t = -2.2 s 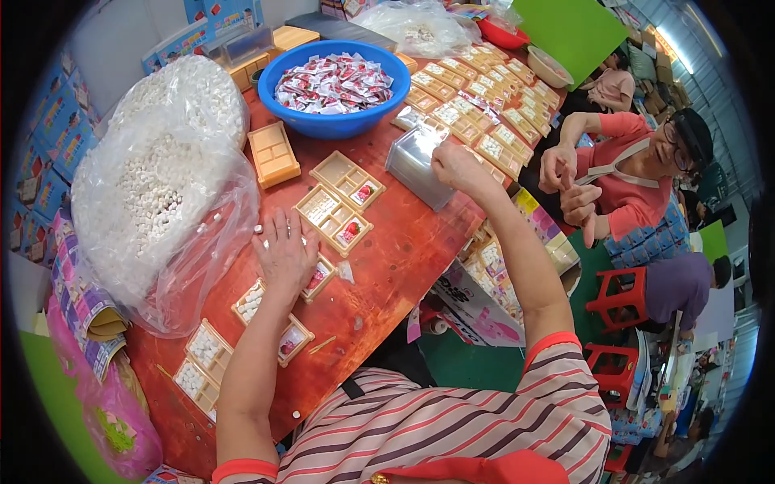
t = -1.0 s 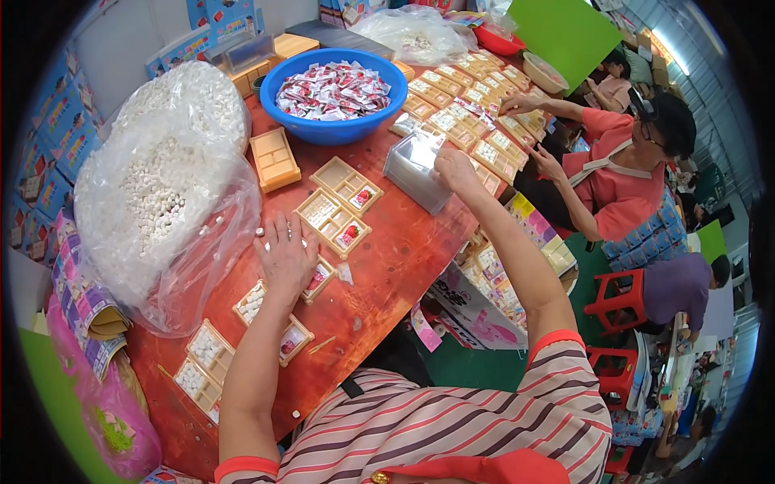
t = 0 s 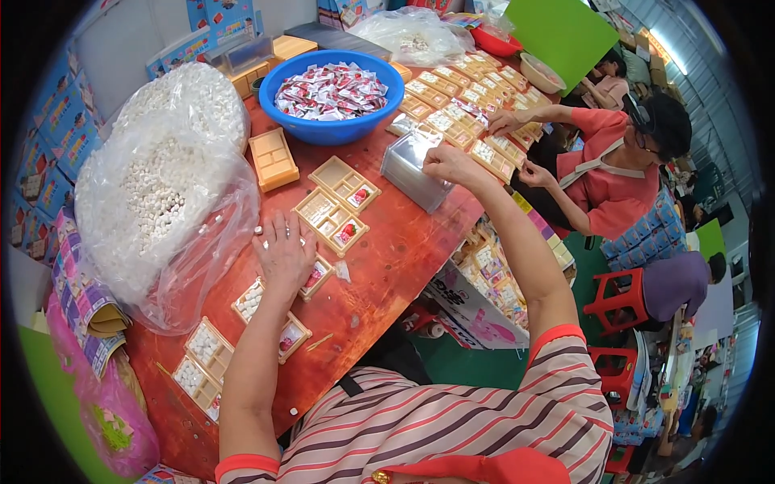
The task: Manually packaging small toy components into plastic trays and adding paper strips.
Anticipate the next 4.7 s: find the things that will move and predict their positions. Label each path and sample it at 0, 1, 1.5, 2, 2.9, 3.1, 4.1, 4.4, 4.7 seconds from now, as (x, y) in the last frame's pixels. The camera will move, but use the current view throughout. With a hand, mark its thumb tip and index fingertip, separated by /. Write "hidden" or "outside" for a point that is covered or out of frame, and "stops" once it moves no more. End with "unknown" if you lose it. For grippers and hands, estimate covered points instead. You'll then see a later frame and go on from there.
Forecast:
right hand: (426, 170)/(429, 171) (425, 168)/(430, 167) (438, 165)/(445, 165) stops

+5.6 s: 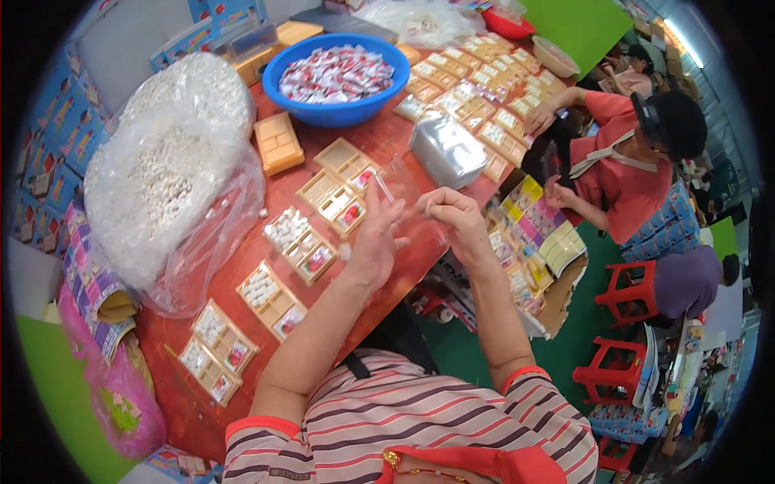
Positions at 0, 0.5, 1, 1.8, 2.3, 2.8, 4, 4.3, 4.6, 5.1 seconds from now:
clear plastic lid: (406, 203) (371, 257) (377, 259) (369, 243) (367, 253) (367, 255) (371, 254) (370, 253) (362, 262) (289, 266)
clear plastic lid: (406, 203) (372, 256) (379, 258) (370, 242) (370, 252) (369, 254) (373, 253) (374, 252) (375, 256) (399, 250)
clear plastic lid: (406, 203) (372, 257) (379, 259) (371, 243) (371, 253) (370, 255) (373, 254) (373, 253) (377, 257) (422, 250)
left hand: (401, 201)/(376, 181) (376, 272)/(363, 224) (379, 277)/(371, 234) (380, 275)/(367, 225) (379, 281)/(366, 231) (381, 283)/(371, 235) (382, 284)/(373, 239) (380, 283)/(372, 238) (369, 277)/(365, 233) (306, 268)/(293, 235)
right hand: (434, 207)/(427, 206) (382, 256)/(373, 256) (384, 258)/(378, 264) (376, 259)/(369, 264) (374, 265)/(372, 270) (374, 268)/(372, 273) (375, 268)/(374, 272) (375, 266)/(373, 272) (385, 259)/(381, 263) (427, 240)/(421, 242)

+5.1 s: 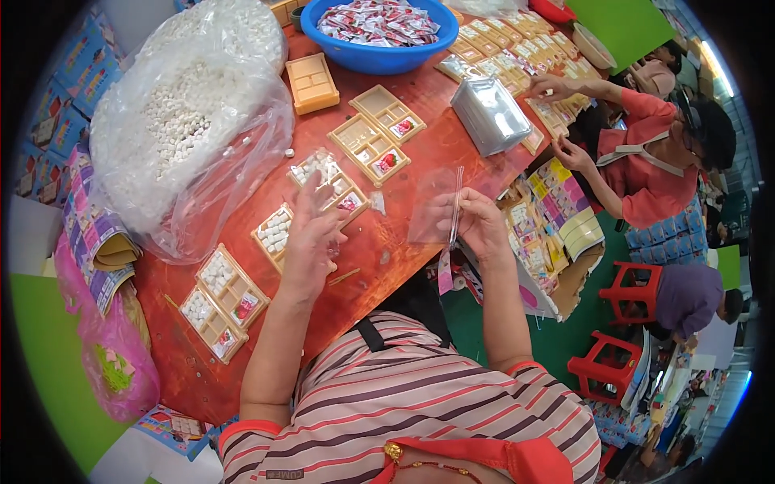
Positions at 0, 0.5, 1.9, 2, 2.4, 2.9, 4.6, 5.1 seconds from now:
clear plastic lid: (315, 212) (333, 225) (325, 184) (326, 185) stops
clear plastic lid: (432, 207) (429, 186) stops
clear plastic lid: (457, 209) (472, 193) hidden hidden hidden hidden (453, 170) (453, 170)
left hand: (336, 215)/(321, 179) (343, 239)/(332, 198) (355, 208)/(331, 168) (356, 208)/(332, 168) unknown
right hand: (464, 200)/(457, 201) (471, 194)/(469, 192) (370, 126)/(363, 117) (369, 138)/(359, 130) (387, 161)/(374, 149) (389, 153)/(375, 139) (483, 196)/(482, 162) (290, 273)/(268, 234)

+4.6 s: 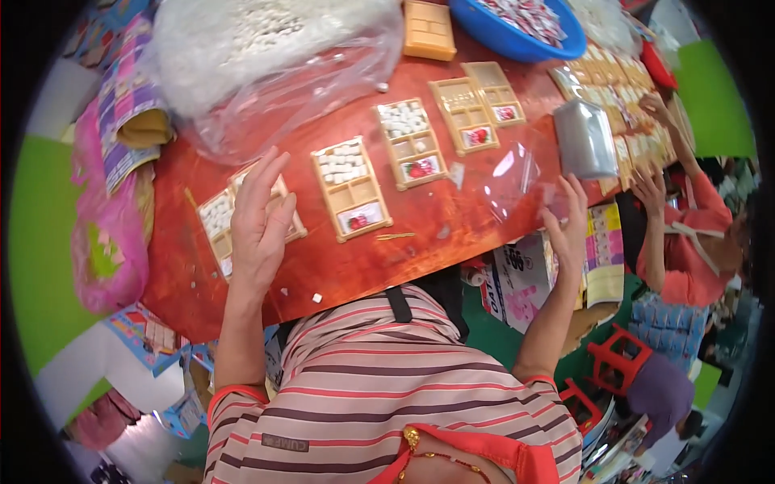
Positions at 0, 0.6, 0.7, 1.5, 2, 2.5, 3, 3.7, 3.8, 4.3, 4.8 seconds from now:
purple paper strip: hidden hidden hidden hidden hidden hidden (507, 221) (527, 236) (536, 247) (460, 278) (344, 277)
left hand: (288, 199)/(283, 158) (287, 279)/(286, 256) (254, 270)/(237, 241) (268, 222)/(243, 183) (290, 201)/(266, 158) (276, 191)/(257, 152) unknown
right hand: (549, 211)/(562, 179) (341, 213)/(334, 163) (293, 228)/(277, 173) (277, 242)/(259, 204) (317, 245)/(308, 221) (467, 270)/(467, 264) (509, 227)/(513, 211) (535, 236)/(530, 236) (542, 246)/(537, 247) (477, 279)/(477, 280) (368, 270)/(354, 257)

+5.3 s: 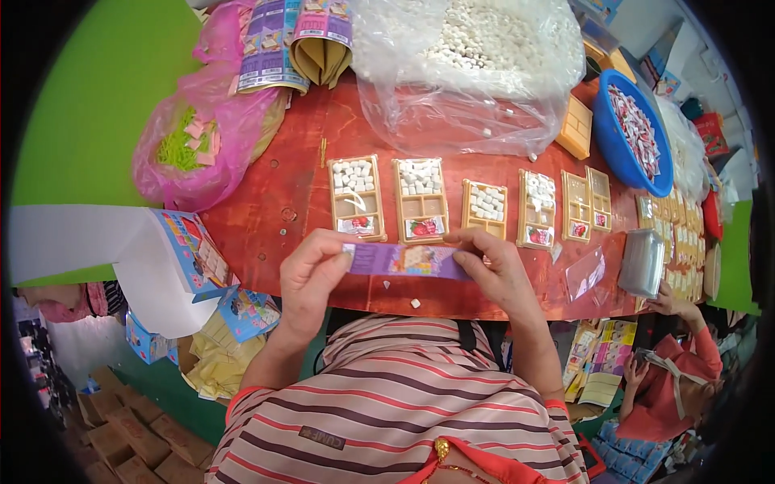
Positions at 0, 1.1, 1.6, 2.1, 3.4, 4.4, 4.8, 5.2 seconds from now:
purple paper strip: (406, 260) (350, 209) (343, 210) (350, 214) (359, 197) (357, 205) (376, 203) (361, 202)
left hand: (342, 259)/(353, 257) (304, 214)/(301, 217) (293, 215)/(284, 205) (371, 244)/(358, 201) (354, 228)/(347, 192) (346, 237)/(347, 198) (376, 239)/(367, 199) (359, 233)/(349, 193)
right hand: (457, 254)/(448, 234) (401, 198)/(383, 191) (398, 218)/(374, 198) (397, 219)/(378, 186) (664, 287)/(666, 292) (688, 239)/(691, 232) (520, 195)/(517, 177) (705, 246)/(721, 243)

